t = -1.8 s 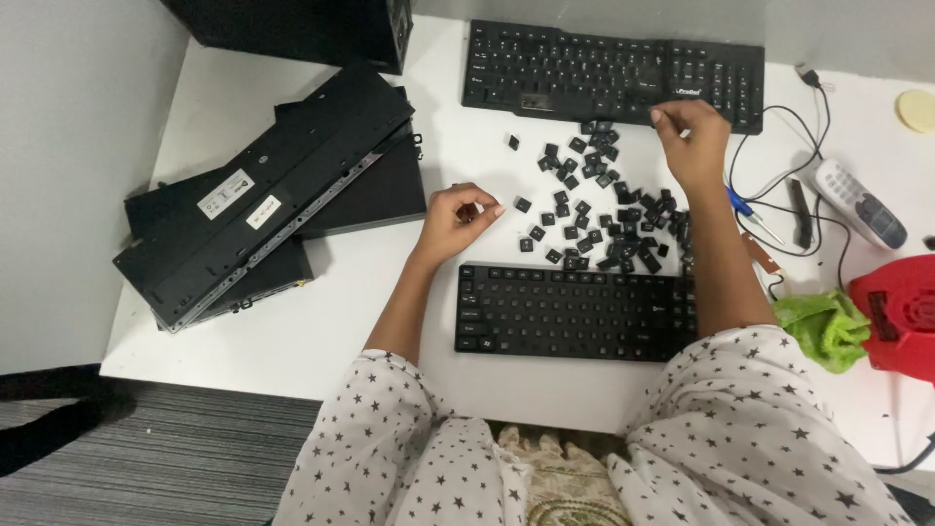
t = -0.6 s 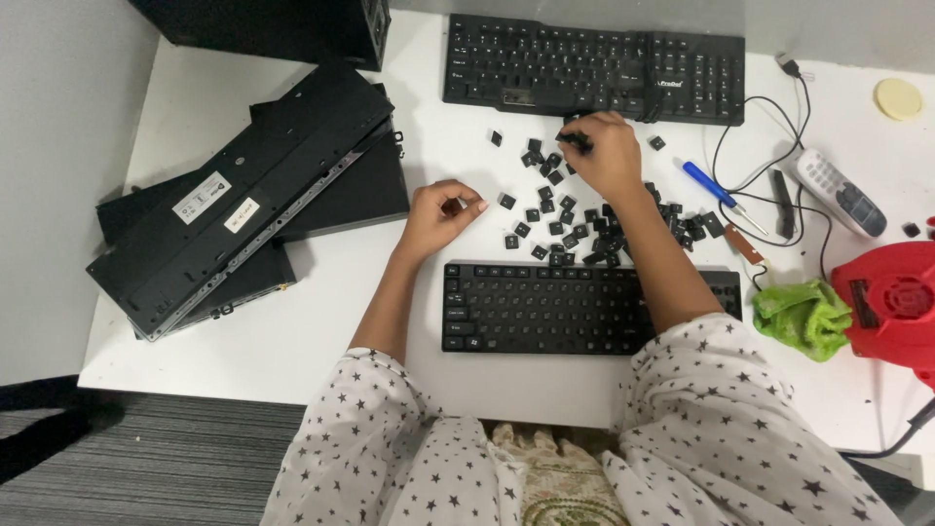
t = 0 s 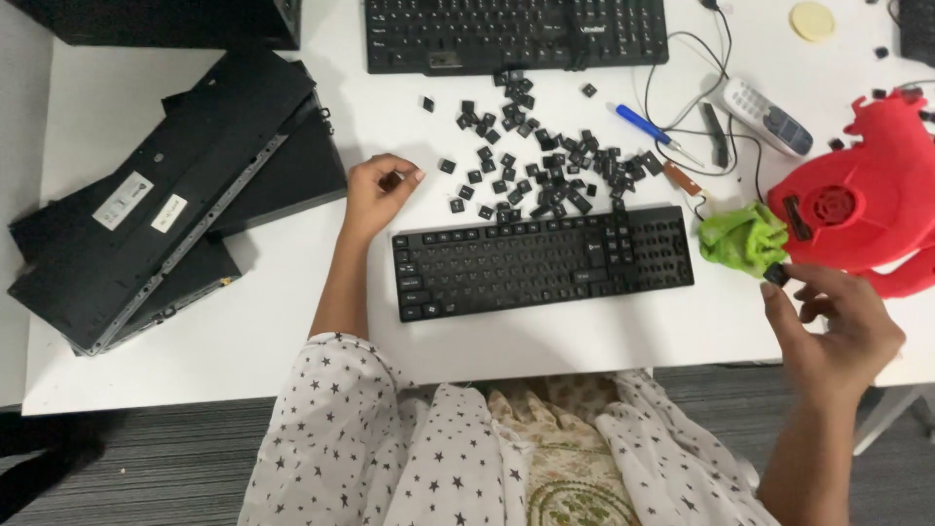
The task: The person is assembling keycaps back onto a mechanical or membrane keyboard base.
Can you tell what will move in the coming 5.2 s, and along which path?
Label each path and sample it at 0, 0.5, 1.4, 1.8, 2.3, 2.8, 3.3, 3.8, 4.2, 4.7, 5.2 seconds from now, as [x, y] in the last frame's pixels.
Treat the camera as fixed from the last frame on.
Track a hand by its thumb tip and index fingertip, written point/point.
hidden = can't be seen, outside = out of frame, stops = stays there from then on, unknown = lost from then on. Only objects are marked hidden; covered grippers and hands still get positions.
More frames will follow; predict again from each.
black keycap: [776, 275] [646, 279] [585, 297] [586, 296] [583, 300] [582, 301] [581, 304] stops
left hand: [420, 174]/[414, 171] [415, 203]/[418, 201] [445, 319]/[394, 229] [442, 347]/[410, 234] [434, 333]/[419, 243] stops
right hand: [769, 289]/[789, 278] [642, 284]/[656, 265] [586, 309]/[588, 298] [588, 306]/[590, 297] [584, 308]/[586, 299] [591, 302]/[581, 297] [586, 307]/[580, 302] [584, 307]/[578, 296] [569, 317]/[566, 302] [580, 305]/[582, 297] [577, 309]/[578, 302]

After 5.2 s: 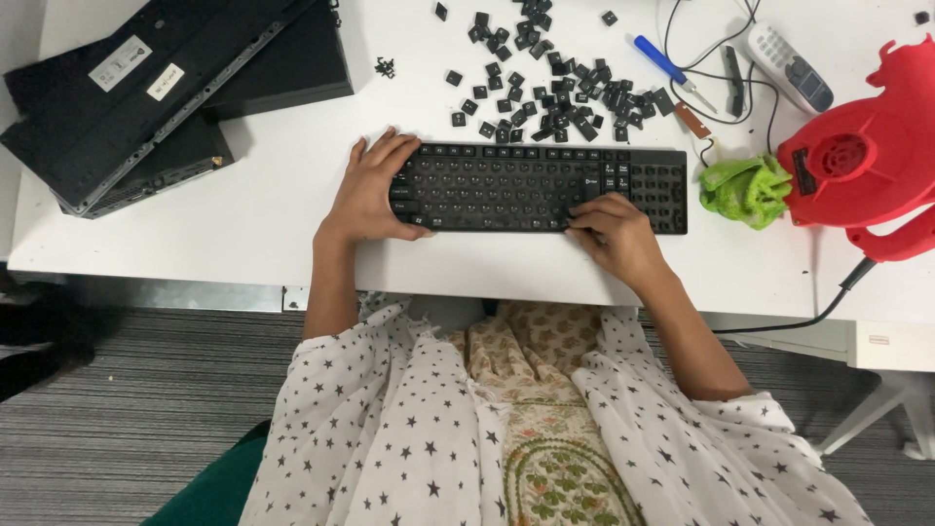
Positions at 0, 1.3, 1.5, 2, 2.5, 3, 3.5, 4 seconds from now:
left hand: [422, 238]/[418, 144] [419, 240]/[415, 143] [419, 239]/[417, 145] [433, 237]/[411, 132] [422, 193]/[390, 124] [421, 192]/[392, 128] [424, 187]/[396, 128] [409, 173]/[392, 132]
right hand: [573, 232]/[575, 223] [600, 210]/[595, 211] [644, 215]/[646, 204] [655, 200]/[657, 190] [630, 177]/[632, 166] [638, 162]/[640, 151] [662, 171]/[666, 161] [670, 145]/[672, 132]

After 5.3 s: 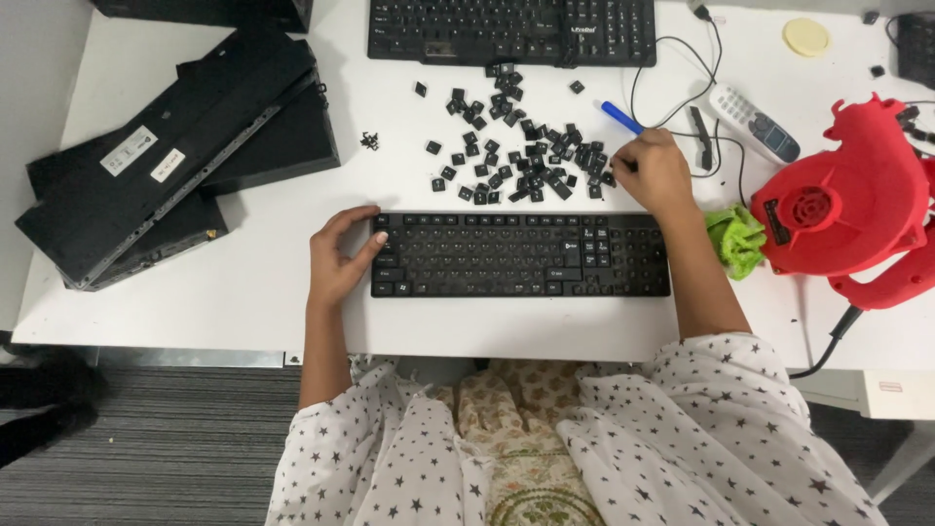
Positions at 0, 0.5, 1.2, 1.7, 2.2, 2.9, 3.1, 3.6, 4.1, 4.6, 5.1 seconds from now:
black keycap: hidden hidden hidden hidden hidden hidden hidden hidden [613, 166] [605, 179] [605, 252]
right hand: [617, 169]/[619, 160] [612, 171]/[622, 166] [625, 127]/[627, 119] [527, 134]/[530, 126] [530, 123]/[537, 122] [523, 146]/[522, 131] [522, 135]/[520, 128] [528, 126]/[529, 122] [657, 150]/[655, 136] [615, 177]/[609, 164] [609, 259]/[611, 241]

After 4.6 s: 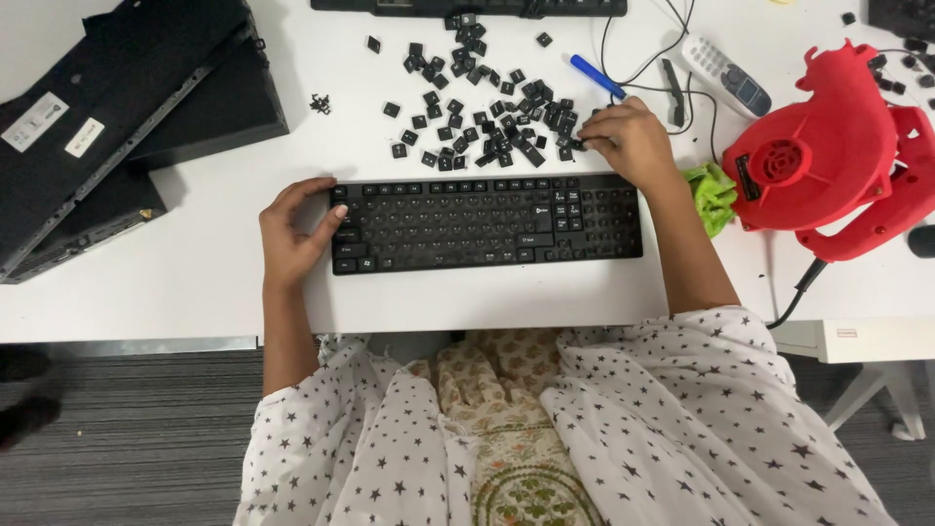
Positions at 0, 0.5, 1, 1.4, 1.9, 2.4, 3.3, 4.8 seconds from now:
black keycap: [579, 145] [580, 221] [570, 250] [570, 248] [572, 239] [568, 244] [554, 250] [553, 253]
right hand: [589, 142]/[583, 128] [584, 228]/[586, 209] [572, 259]/[570, 245] [573, 256]/[571, 250] [574, 245]/[576, 233] [582, 247]/[571, 233] [554, 258]/[555, 244] [561, 254]/[558, 254]

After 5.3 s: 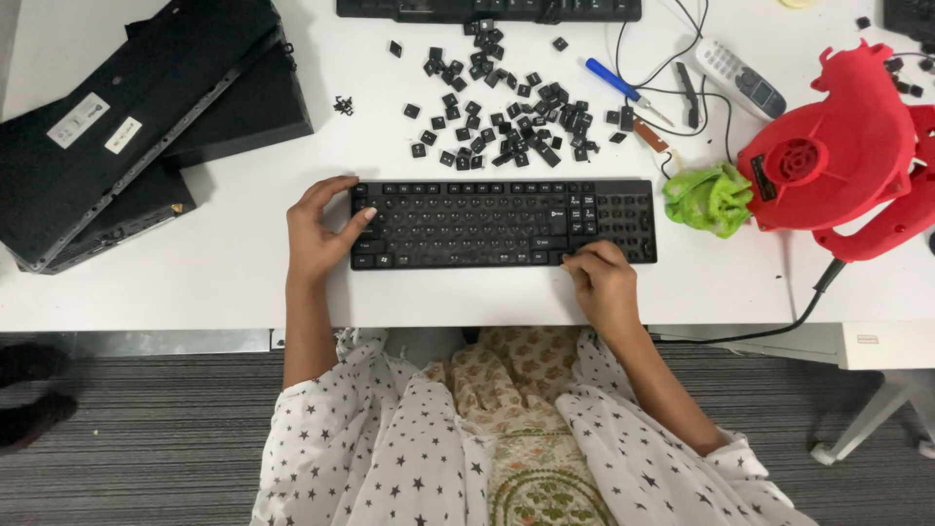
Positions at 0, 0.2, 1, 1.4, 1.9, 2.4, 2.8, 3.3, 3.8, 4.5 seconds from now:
right hand: [570, 264]/[569, 260] [573, 260]/[572, 251] [608, 159]/[612, 143] [603, 150]/[601, 133] [565, 122]/[561, 105] [566, 134]/[567, 117] [578, 130]/[580, 103] [600, 127]/[597, 113] [542, 161]/[539, 148] [514, 139]/[520, 123]

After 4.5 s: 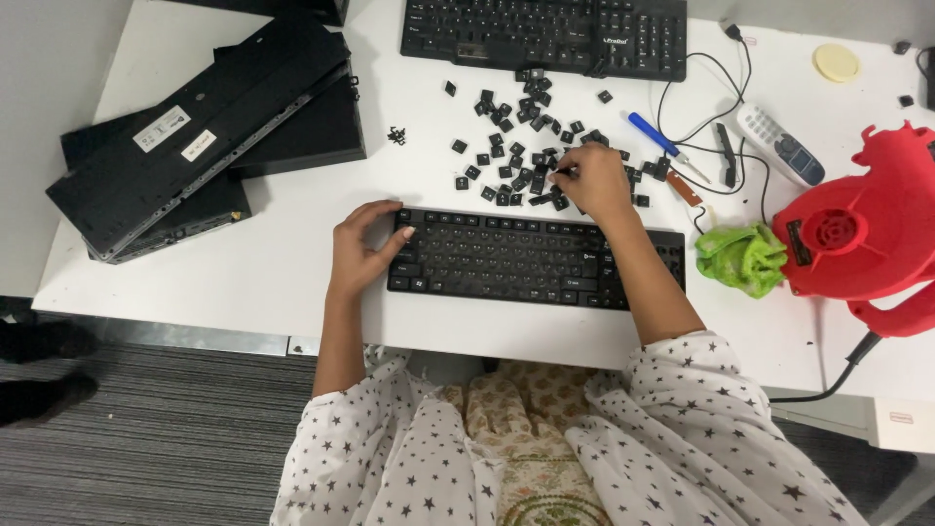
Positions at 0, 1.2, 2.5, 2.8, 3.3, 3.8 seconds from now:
right hand: [553, 180]/[560, 166] [556, 161]/[556, 154] [588, 147]/[594, 145] [672, 150]/[673, 152] [667, 209]/[667, 196] [643, 216]/[648, 198]

